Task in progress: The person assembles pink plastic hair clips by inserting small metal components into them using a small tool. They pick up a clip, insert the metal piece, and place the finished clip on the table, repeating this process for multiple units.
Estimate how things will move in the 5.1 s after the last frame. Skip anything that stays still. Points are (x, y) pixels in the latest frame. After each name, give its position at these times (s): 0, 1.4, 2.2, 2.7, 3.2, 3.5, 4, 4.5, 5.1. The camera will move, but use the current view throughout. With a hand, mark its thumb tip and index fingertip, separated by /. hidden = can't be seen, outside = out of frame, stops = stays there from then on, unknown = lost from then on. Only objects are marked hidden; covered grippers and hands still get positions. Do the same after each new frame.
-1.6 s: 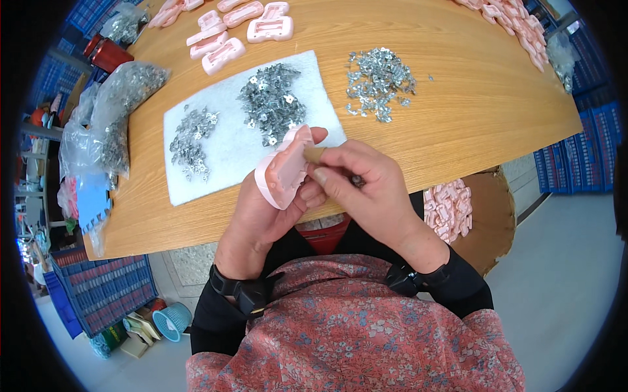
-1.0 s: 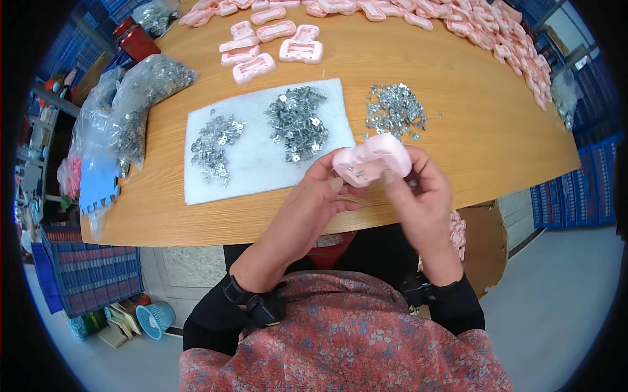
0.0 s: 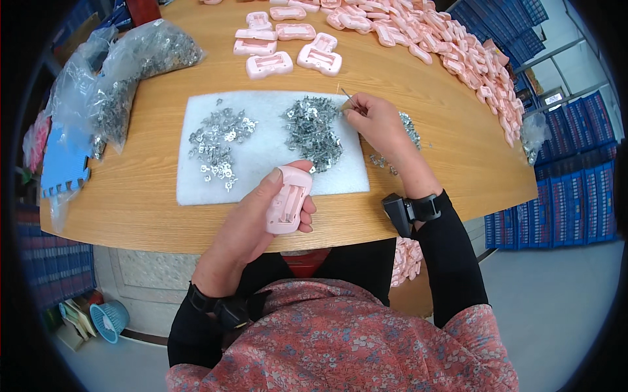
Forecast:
pink plastic shell: (289, 200) (285, 198) (294, 201) (294, 200) (293, 198) (296, 205) (308, 211) (281, 207) (291, 230)
small screwdriver: (354, 103) (339, 175) (317, 171) (313, 166) (329, 169) (330, 166) (338, 170) (344, 179) (356, 160)
left hand: (275, 168)/(309, 167) (264, 162)/(307, 164) (276, 168)/(312, 180) (277, 167)/(314, 181) (273, 165)/(312, 175) (280, 167)/(318, 169) (303, 191)/(308, 172) (281, 176)/(315, 181) (284, 203)/(306, 187)
right hand: (348, 113)/(352, 113) (322, 186)/(326, 177) (322, 184)/(325, 173) (317, 181)/(323, 173) (313, 173)/(321, 167) (308, 174)/(310, 178) (317, 184)/(318, 182) (312, 190)/(309, 173) (327, 173)/(323, 168)

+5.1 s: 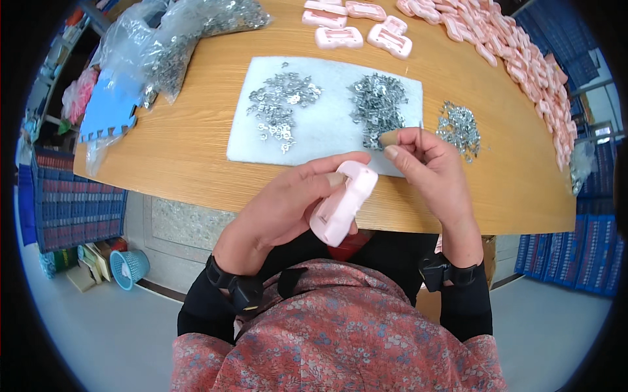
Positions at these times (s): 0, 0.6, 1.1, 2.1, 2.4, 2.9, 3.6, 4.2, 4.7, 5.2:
pink plastic shell: (343, 203) (293, 193) (288, 184) (263, 178) (249, 180) (246, 176) (294, 163) (320, 180) (331, 187) (332, 192)
small screwdriver: (421, 143) (388, 145) (381, 126) (363, 128) (350, 122) (319, 135) (366, 150) (346, 162) (384, 157) (376, 163)
small metal contact: hidden hidden hidden hidden hidden (297, 143) (329, 160) (321, 161) hidden hidden
left hand: (344, 172)/(366, 162) (291, 185)/(303, 154) (273, 162)/(314, 152) (229, 144)/(288, 140) (214, 149)/(271, 140) (243, 155)/(270, 140) (316, 158)/(318, 130) (298, 144)/(337, 147) (313, 149)/(345, 147) (319, 152)/(347, 149)
right hand: (390, 151)/(386, 145) (379, 147)/(380, 136) (366, 133)/(367, 120) (359, 139)/(359, 132) (347, 131)/(346, 120) (311, 145)/(311, 135) (338, 166)/(346, 160) (345, 165)/(348, 157) (355, 162)/(355, 151) (351, 167)/(347, 161)

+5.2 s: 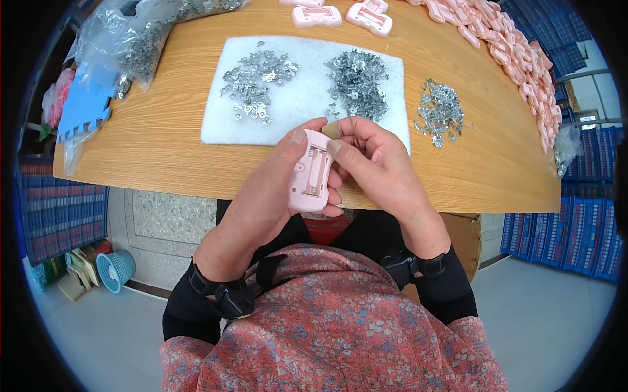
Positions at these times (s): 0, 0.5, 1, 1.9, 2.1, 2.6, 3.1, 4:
pink plastic shell: (311, 171) (330, 185) (293, 169) (314, 183) (323, 191) (402, 215) hidden hidden
small screwdriver: (356, 140) (373, 135) (384, 144) (371, 150) (381, 156) (447, 207) (450, 197) (455, 181)
left hand: (296, 130)/(325, 127) (324, 168)/(328, 146) (299, 136)/(332, 141) (325, 151)/(357, 162) (330, 160)/(363, 171) (385, 190)/(405, 210) (403, 163)/(398, 165) (366, 16)/outside
right hand: (330, 144)/(325, 139) (346, 150)/(340, 147) (355, 152)/(349, 138) (343, 167)/(335, 156) (361, 174)/(349, 167) (428, 213)/(418, 205) (476, 257)/(476, 253) (447, 172)/(454, 169)

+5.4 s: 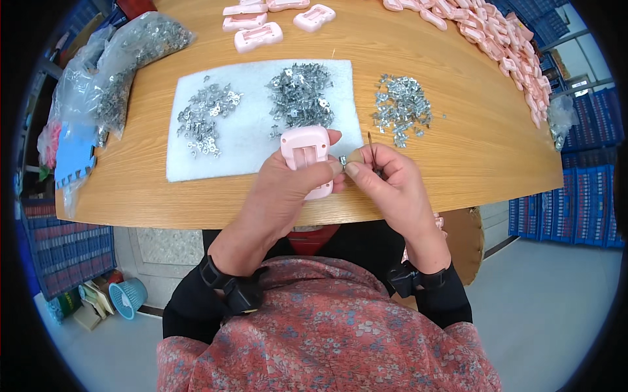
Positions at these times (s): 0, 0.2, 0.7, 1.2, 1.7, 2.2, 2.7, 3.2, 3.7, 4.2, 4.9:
pink plastic shell: (307, 160) (315, 169) (321, 182) (323, 185) (322, 184) (330, 204) (293, 184) (292, 188) (298, 182) (359, 178) (233, 217)
small screwdriver: (375, 161) (388, 156) (346, 160) (335, 169) (355, 164) (376, 159) (381, 167) (370, 177) (333, 211) (413, 178) hidden
small metal contact: (342, 161) (352, 152) (327, 160) (325, 163) hidden hidden hidden hidden hidden hidden hidden
left hand: (334, 162)/(334, 138) (300, 136)/(336, 137) (302, 145)/(339, 154) (305, 146)/(341, 153) (302, 145)/(338, 150) (319, 180)/(331, 163) (301, 153)/(331, 156) (303, 159)/(334, 162) (314, 165)/(327, 151) (335, 176)/(346, 145) (225, 219)/(254, 191)
right hand: (350, 168)/(355, 169) (362, 160)/(366, 159) (339, 164)/(345, 158) (341, 167)/(344, 161) (341, 172)/(342, 145) (343, 180)/(342, 172) (347, 173)/(346, 156) (333, 171)/(343, 152) (311, 214)/(319, 182) (382, 187)/(371, 176) (235, 154)/(242, 144)

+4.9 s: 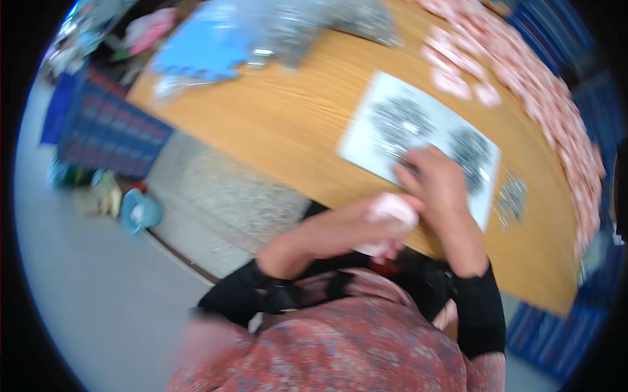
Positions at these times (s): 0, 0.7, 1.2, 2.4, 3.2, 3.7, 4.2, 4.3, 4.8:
pink plastic shell: (387, 221) (408, 171) (422, 175) (429, 219) (427, 220) (427, 220) (435, 236) (435, 238) (426, 217)
left hand: (401, 224)/(415, 211) (427, 166)/(431, 145) (440, 180)/(446, 149) (425, 174)/(453, 208) (425, 178)/(450, 212) (429, 180)/(447, 201) (437, 223)/(449, 208) (440, 225)/(447, 212) (437, 196)/(455, 209)
right hand: (401, 169)/(410, 165) (446, 165)/(447, 169) (458, 179)/(457, 178) (458, 214)/(459, 211) (450, 215)/(456, 209) (457, 213)/(463, 206) (459, 214)/(453, 208) (459, 215)/(455, 209) (456, 217)/(456, 198)

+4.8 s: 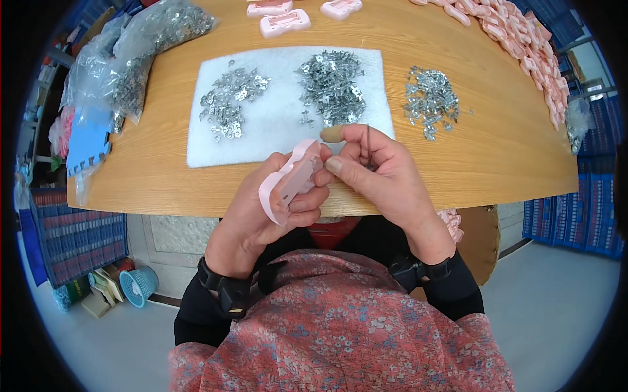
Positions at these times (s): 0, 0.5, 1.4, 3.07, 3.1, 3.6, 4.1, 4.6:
pink plastic shell: (290, 182) (296, 188) (219, 206) (257, 159) (257, 160) (282, 179) (288, 183) (292, 189)
small screwdriver: (369, 154) (361, 148) (319, 95) (330, 137) (331, 138) (310, 143) (300, 152) (327, 144)
small metal contact: hidden hidden hidden (294, 149) (295, 150) (282, 157) (281, 156) hidden
left hand: (292, 152)/(326, 154) (299, 159)/(334, 160) (197, 192)/(223, 161) (279, 150)/(277, 121) (281, 151)/(278, 122) (256, 135)/(306, 140) (267, 135)/(311, 149) (274, 139)/(319, 150)
right hand: (332, 162)/(328, 139) (329, 165)/(324, 155) (313, 101)/(312, 94) (304, 153)/(322, 149) (305, 154)/(324, 152) (291, 159)/(295, 147) (296, 162)/(301, 154) (303, 155)/(308, 142)

